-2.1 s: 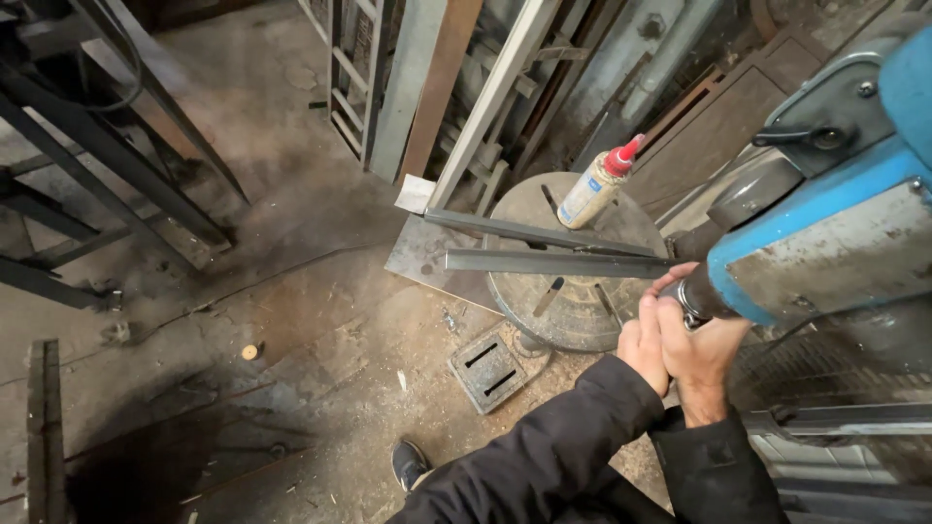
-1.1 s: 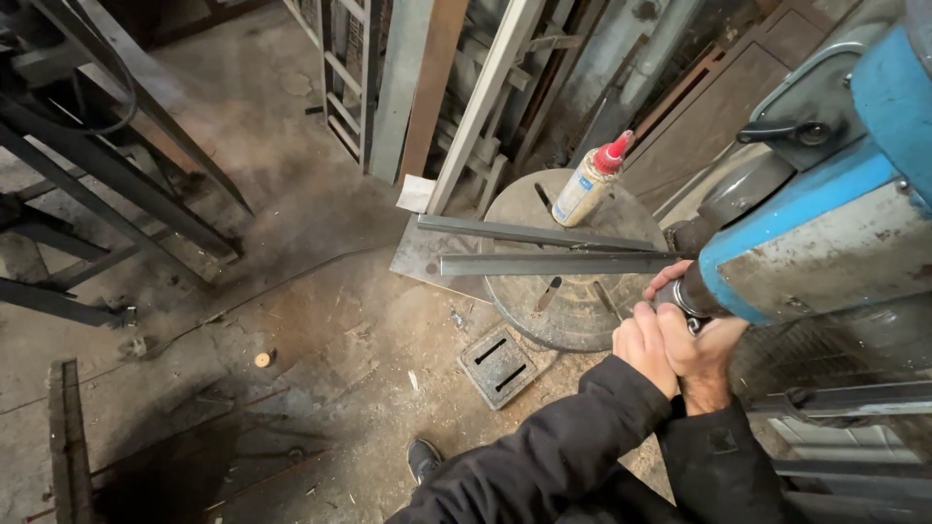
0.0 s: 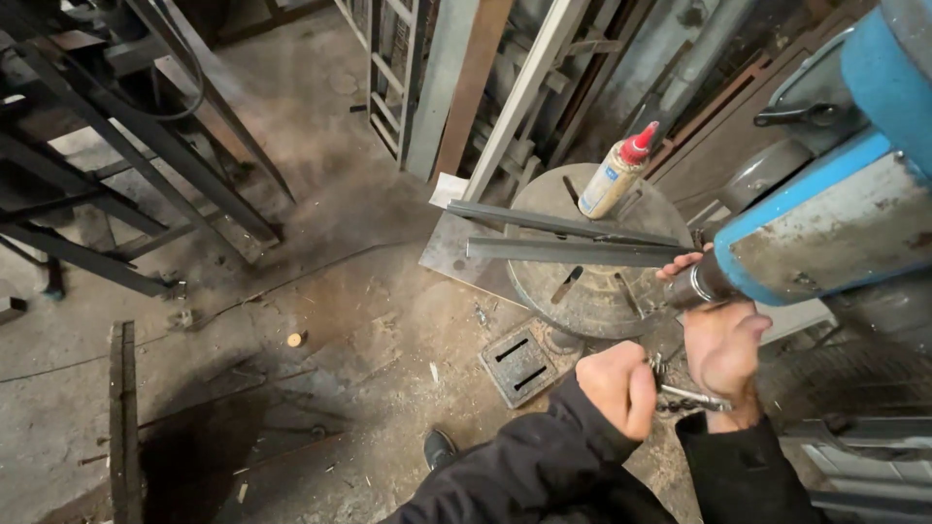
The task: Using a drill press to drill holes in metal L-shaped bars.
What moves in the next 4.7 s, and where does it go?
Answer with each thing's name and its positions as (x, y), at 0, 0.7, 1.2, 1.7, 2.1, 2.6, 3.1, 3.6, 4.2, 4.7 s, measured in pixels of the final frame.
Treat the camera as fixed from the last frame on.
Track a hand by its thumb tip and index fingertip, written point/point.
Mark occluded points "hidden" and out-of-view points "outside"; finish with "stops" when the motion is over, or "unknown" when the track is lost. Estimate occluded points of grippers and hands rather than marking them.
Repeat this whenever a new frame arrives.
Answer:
metal chuck key on a chain: (679, 396) (651, 414) (687, 348) (697, 340) (690, 357) (679, 349) (698, 322) (696, 323) (699, 318) (694, 315)
left hand: (644, 372)/(640, 383) (659, 421)/(633, 423) (695, 346)/(689, 364) (695, 327)/(707, 323) (703, 322)/(710, 343) (665, 310)/(685, 349) (697, 327)/(695, 354) (702, 325)/(687, 322) (693, 308)/(700, 310) (669, 308)/(661, 295)
right hand: (777, 328)/(705, 249) (686, 300)/(679, 272) (733, 292)/(724, 267) (671, 330)/(700, 278) (672, 303)/(670, 273) (673, 301)/(674, 272) (674, 302)/(676, 275) (673, 300)/(678, 277) (662, 292)/(677, 265) (678, 300)/(676, 282)

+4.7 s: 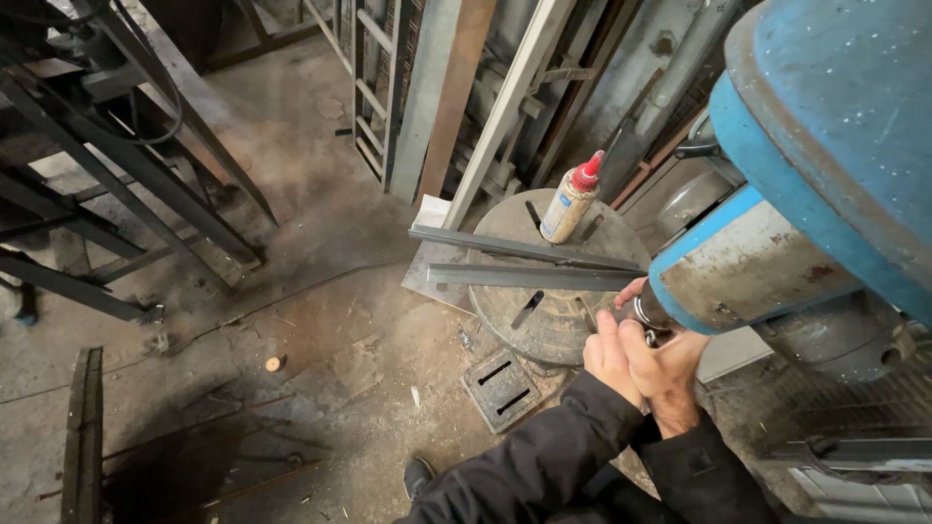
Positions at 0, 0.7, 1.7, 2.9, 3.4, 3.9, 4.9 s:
grey metal L-shaped bar: (534, 277) (534, 277) (534, 277) (534, 277) (534, 277) (534, 277) (576, 278)
metal chuck key on a chain: (652, 338) (655, 335) (706, 398) hidden hidden hidden hidden
left hand: (627, 330)/(622, 317) (642, 343)/(624, 332) (686, 361)/(708, 415) (801, 445)/(873, 380) (732, 382)/(780, 386) (529, 327)/(531, 293) (480, 278)/(478, 275)
right hand: (628, 323)/(625, 306) (625, 321)/(636, 305) (705, 490)/(698, 477) unknown

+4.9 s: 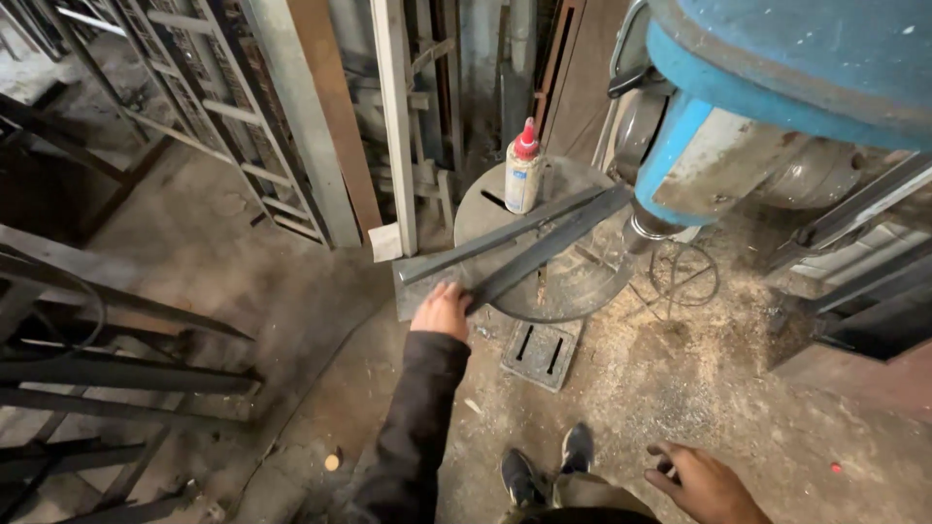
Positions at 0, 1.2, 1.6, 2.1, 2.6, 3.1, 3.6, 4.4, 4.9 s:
grey metal L-shaped bar: (545, 250) (555, 267) (555, 267) (555, 267) (555, 267) (555, 267) (539, 256) (496, 312) (526, 317)
squeeze bottle with red nozzle: (523, 172) (523, 172) (523, 172) (523, 172) (523, 172) (523, 172) (523, 172) (533, 243) (675, 324)
left hand: (465, 301)/(461, 299) (482, 429)/(469, 418) (551, 396)/(541, 382) (563, 232)/(566, 184) (577, 69)/(595, 3) (530, 176)/(518, 155) (486, 317)/(470, 298) (436, 344)/(440, 312) (441, 341)/(450, 307)
right hand: (647, 476)/(653, 453) (877, 73)/(840, 63) outside unknown

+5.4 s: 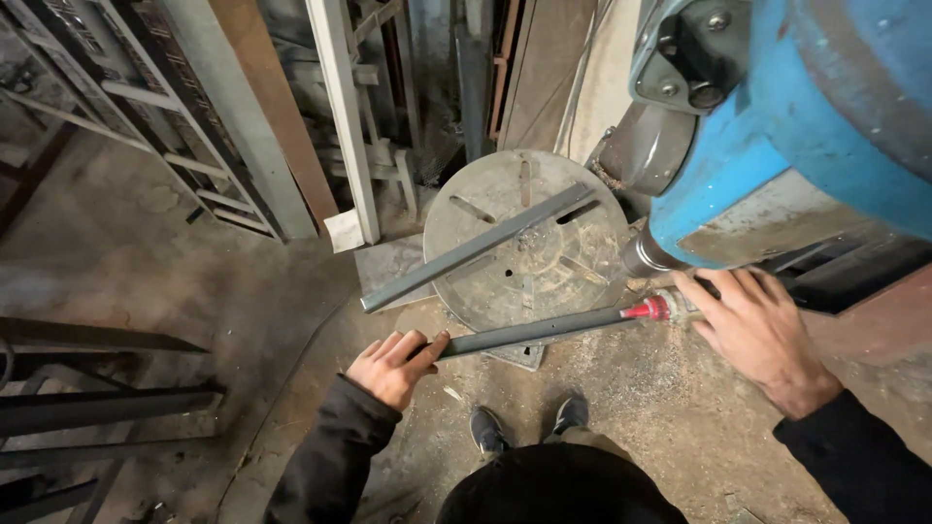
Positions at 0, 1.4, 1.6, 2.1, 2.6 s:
squeeze bottle with red nozzle: (681, 304) (661, 306) (659, 303) (651, 309) (514, 184)
left hand: (435, 366)/(446, 329) (447, 351)/(459, 315) (448, 353)/(462, 316) (448, 350)/(461, 314) (461, 345)/(454, 318)
right hand: (692, 318)/(682, 265) (678, 305)/(653, 257) (680, 308)/(649, 260) (654, 320)/(651, 274) (479, 210)/(516, 165)

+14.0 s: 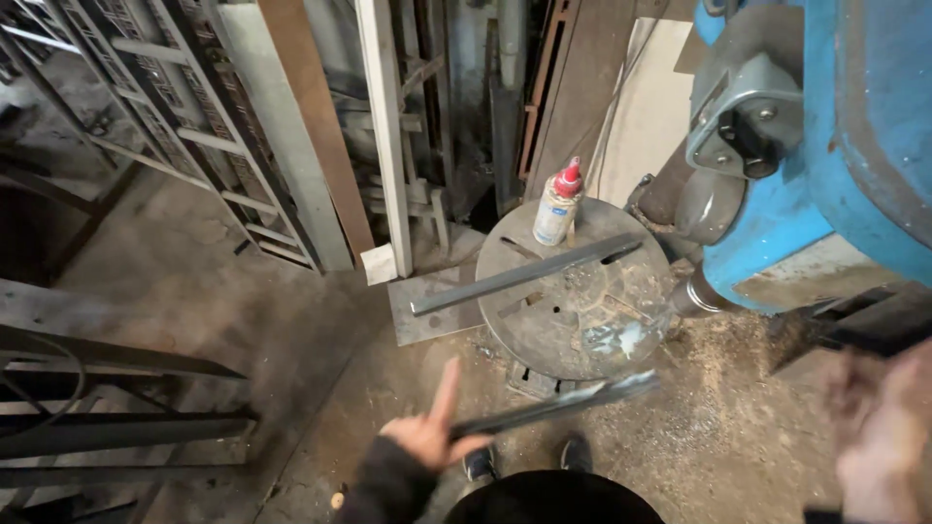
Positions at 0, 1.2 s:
grey metal L-shaped bar: (550, 408) (469, 301)
grey metal L-shaped bar: (524, 274) (576, 358)
left hand: (485, 440)/(447, 369) (401, 354)/(375, 323)
right hand: (921, 362)/(860, 354) (544, 424)/(543, 416)

